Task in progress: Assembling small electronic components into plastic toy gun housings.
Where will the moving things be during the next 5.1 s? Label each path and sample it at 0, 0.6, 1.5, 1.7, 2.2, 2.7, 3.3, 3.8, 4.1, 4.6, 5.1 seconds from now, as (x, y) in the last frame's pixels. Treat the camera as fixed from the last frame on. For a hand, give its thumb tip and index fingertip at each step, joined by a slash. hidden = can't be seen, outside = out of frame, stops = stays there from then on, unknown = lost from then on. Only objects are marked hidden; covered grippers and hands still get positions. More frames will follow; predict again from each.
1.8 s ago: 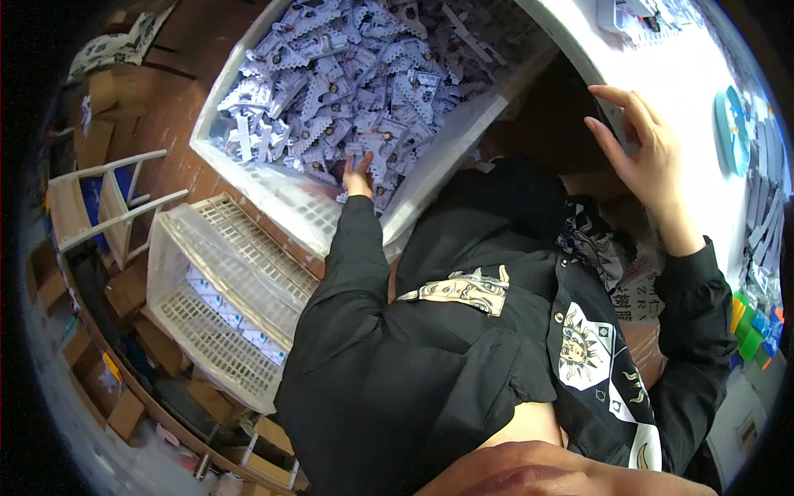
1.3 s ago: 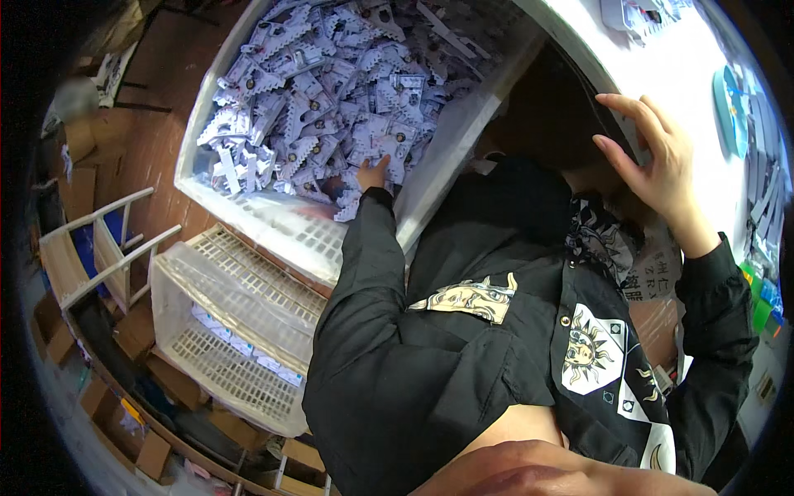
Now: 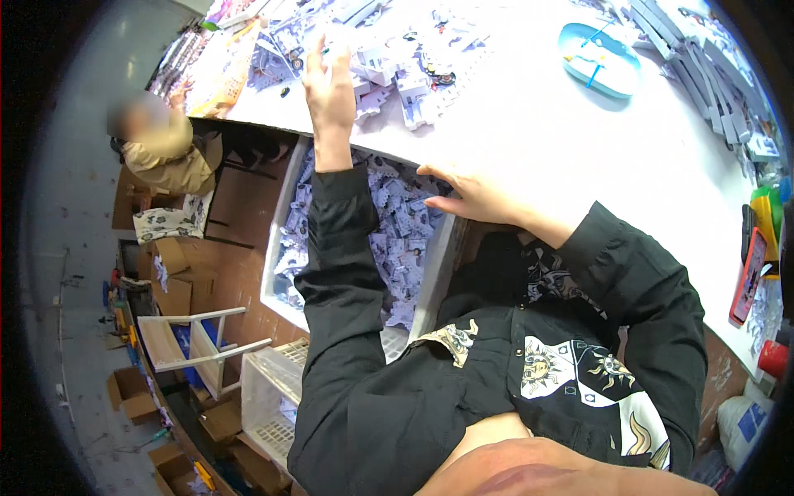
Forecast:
bunch of lavender toy gun housings: (367, 74) (360, 85) (299, 161) (307, 238) (403, 307) (404, 304) (423, 295) hidden hidden hidden hidden
bunch of lavender toy gun housings: (432, 82) (432, 82) (432, 82) (432, 82) (432, 82) (432, 82) (432, 82) (432, 82) (432, 82) (438, 85) (450, 77)
left hand: (353, 49)/(323, 30) (336, 51)/(337, 70) (262, 152)/(277, 139) (286, 236)/(299, 226) (383, 319)/(386, 311) (385, 306)/(372, 312) (391, 309)/(399, 310) (350, 296)/(357, 293) (328, 132)/(338, 117) (407, 83)/(396, 91) (409, 72)/(403, 76)
right hand: (427, 200)/(421, 168) (379, 95)/(396, 66) (356, 172)/(322, 146) (406, 200)/(370, 187) (436, 204)/(399, 183) (453, 212)/(427, 171) (464, 209)/(436, 169) (429, 228)/(408, 186) (405, 230)/(407, 197) (465, 28)/(478, 13) (489, 75)/(490, 53)

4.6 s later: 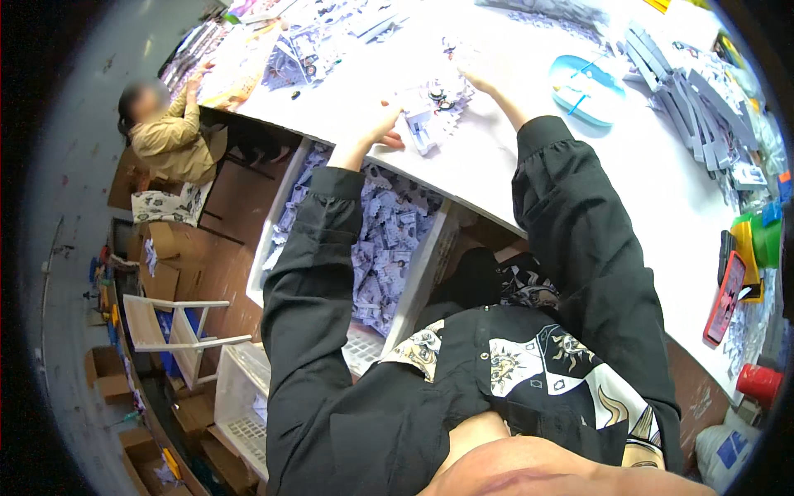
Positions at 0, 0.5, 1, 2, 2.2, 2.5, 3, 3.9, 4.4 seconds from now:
bunch of lavender toy gun housings: (434, 105) (446, 98) (423, 98) (411, 115) (401, 145) (379, 211) (359, 311) (407, 322) hidden
left hand: (408, 101)/(397, 107) (411, 91)/(405, 94) (386, 79)/(396, 85) (383, 96)/(390, 94) (375, 127)/(386, 122) (344, 208)/(357, 201) (345, 313)/(351, 308) (384, 342)/(384, 343) (349, 201)/(351, 185)
right hand: (465, 55)/(479, 42) (482, 99)/(485, 80) (446, 96)/(447, 79) (445, 126)/(446, 118) (410, 111)/(397, 102) (415, 163)/(383, 152) (514, 244)/(482, 206) (527, 251)/(505, 214) (520, 268)/(514, 233)

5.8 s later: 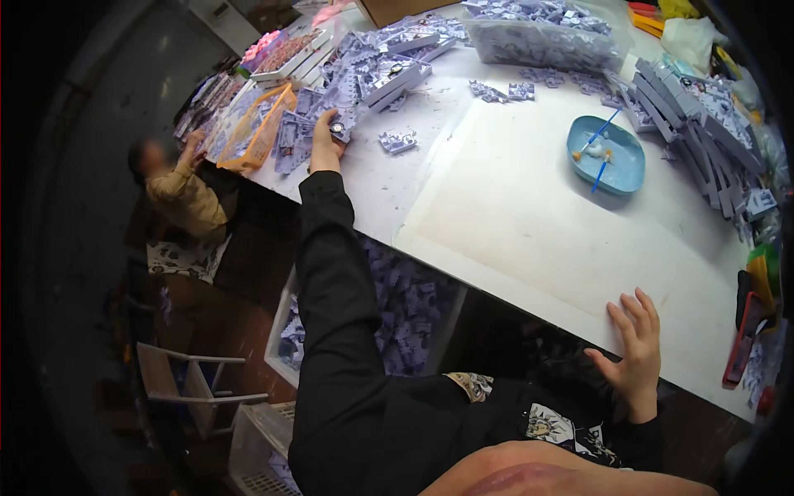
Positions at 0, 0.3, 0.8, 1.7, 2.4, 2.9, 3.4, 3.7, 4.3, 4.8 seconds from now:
lavender wired gun housing half: (340, 105) (333, 125) (670, 263) (675, 268) (673, 231) (659, 200) (664, 192) (664, 188) (657, 214) (664, 219)
lavender wired gun housing half: (341, 122) (335, 140) (597, 257) (623, 248) (633, 289) (646, 292) stops
small lavender motor bracket: (521, 92) (521, 92) (521, 92) (521, 92) (521, 92) (521, 92) (521, 92) (523, 94) (571, 217) (584, 221)
small lavender motor bracket: (493, 94) (493, 94) hidden hidden hidden hidden hidden hidden (531, 202) (559, 213)
small motor with blue cap: hidden hidden hidden (619, 268) (639, 304) (653, 314) stops
left hand: (335, 106)/(341, 108) (322, 121)/(330, 117) (584, 247)/(583, 248) (610, 226)/(607, 216) (626, 297)/(599, 262) (592, 218)/(580, 197) (490, 91)/(493, 76) (506, 102)/(509, 90) (532, 220)/(549, 193) (576, 231)/(576, 199)

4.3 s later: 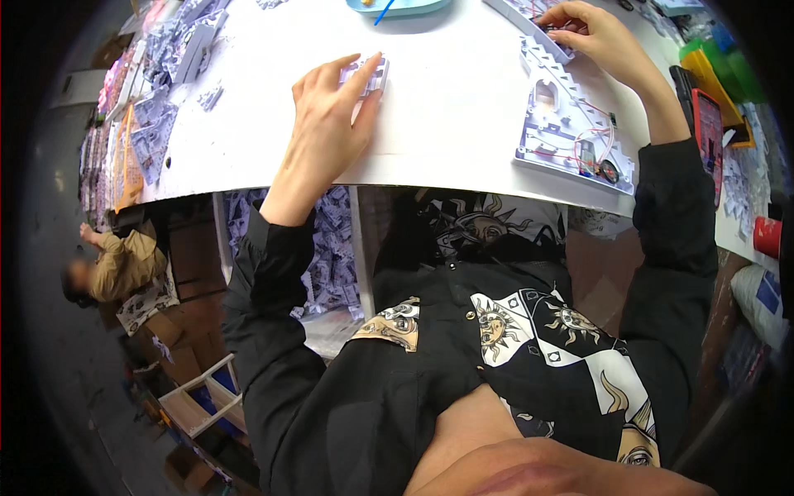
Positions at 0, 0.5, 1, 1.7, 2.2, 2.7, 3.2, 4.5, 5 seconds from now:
lavender wired gun housing half: (531, 17) (538, 19) (550, 22) (581, 28) stops
small lavender motor bracket: (373, 74) (424, 67) (440, 57) (440, 57) (440, 57) (440, 57) (440, 57) (454, 46) (453, 45)
small lavender motor bracket: (351, 77) (400, 71) (354, 85) (435, 101) stops
small motor with blue cap: hidden hidden hidden (537, 23) (547, 4) outside hidden (464, 36) (463, 35)
left hand: (371, 95)/(376, 55) (441, 82)/(426, 46) (370, 94)/(352, 71) (505, 33)/(502, 2) (538, 19)/(529, 6) outside (447, 11)/(443, 5) (460, 61)/(447, 18) (471, 60)/(452, 22)
right hand: (554, 36)/(547, 24) (549, 36)/(541, 25) (551, 35)/(544, 22) (550, 18)/(543, 5) (564, 2)/outside outside (480, 12)/outside (486, 38)/(477, 26) (487, 35)/(481, 24)

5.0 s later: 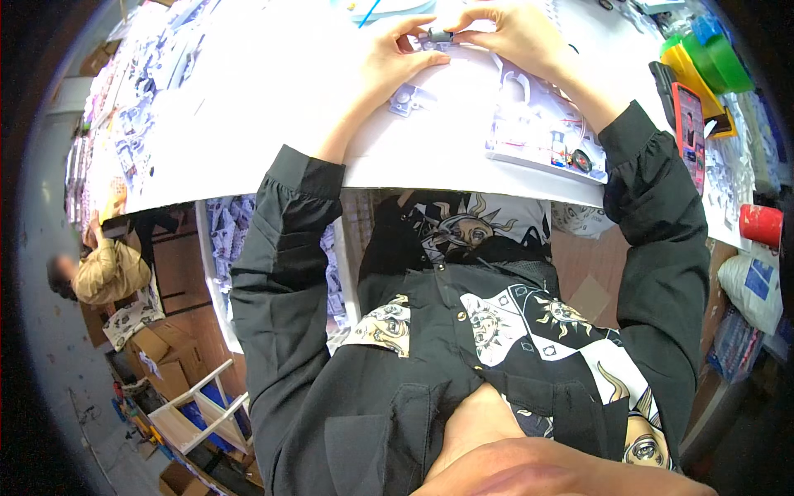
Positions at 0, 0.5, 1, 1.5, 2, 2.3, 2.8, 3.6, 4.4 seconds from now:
left hand: (447, 61)/(428, 25) (445, 59)/(431, 28) (445, 59)/(429, 26) (444, 53)/(431, 18) (477, 155)/(483, 118) (462, 135)/(459, 91) (455, 133)/(456, 98) (526, 131)/(533, 120) (526, 125)/(519, 113)
right hand: (461, 35)/(456, 26) (454, 43)/(436, 27) (451, 43)/(437, 29) (459, 45)/(445, 29) (718, 186)/(717, 169) (698, 200)/(696, 187) (705, 214)/(710, 195) (606, 187)/(624, 153) (565, 156)/(576, 135)

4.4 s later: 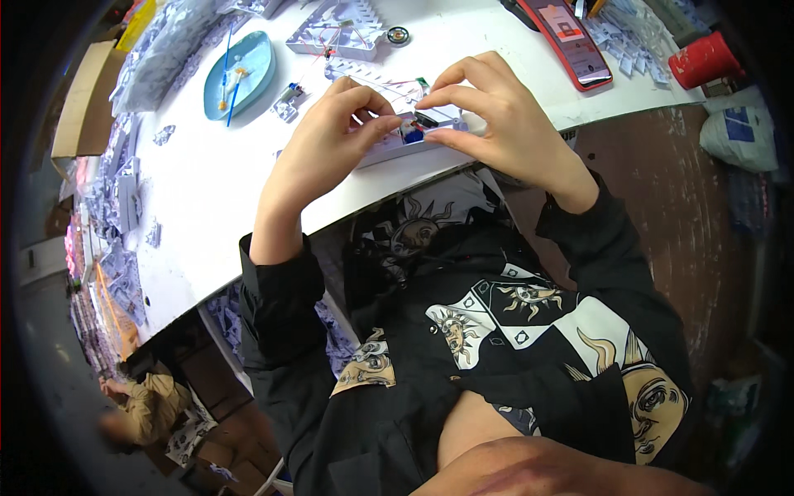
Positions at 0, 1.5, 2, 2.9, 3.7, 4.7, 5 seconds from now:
small lavender motor bracket: (287, 160) (287, 160) (287, 160) hidden hidden (293, 160) (302, 149)
small motor with blue cap: (411, 129) (386, 101) (314, 166) (291, 168) (296, 182) (298, 146) (314, 136)
left hand: (391, 124)/(383, 117) (369, 101)/(381, 79) (319, 179)/(304, 140) (301, 179)/(289, 158) (290, 191)/(298, 175) (316, 166)/(298, 140) (320, 164)/(299, 139)
right hand: (437, 129)/(434, 104) (581, 48)/(589, 34) (586, 48)/(587, 34) (308, 167)/(287, 149) (308, 184)/(291, 167) (305, 142)/(298, 130) (328, 137)/(314, 118)

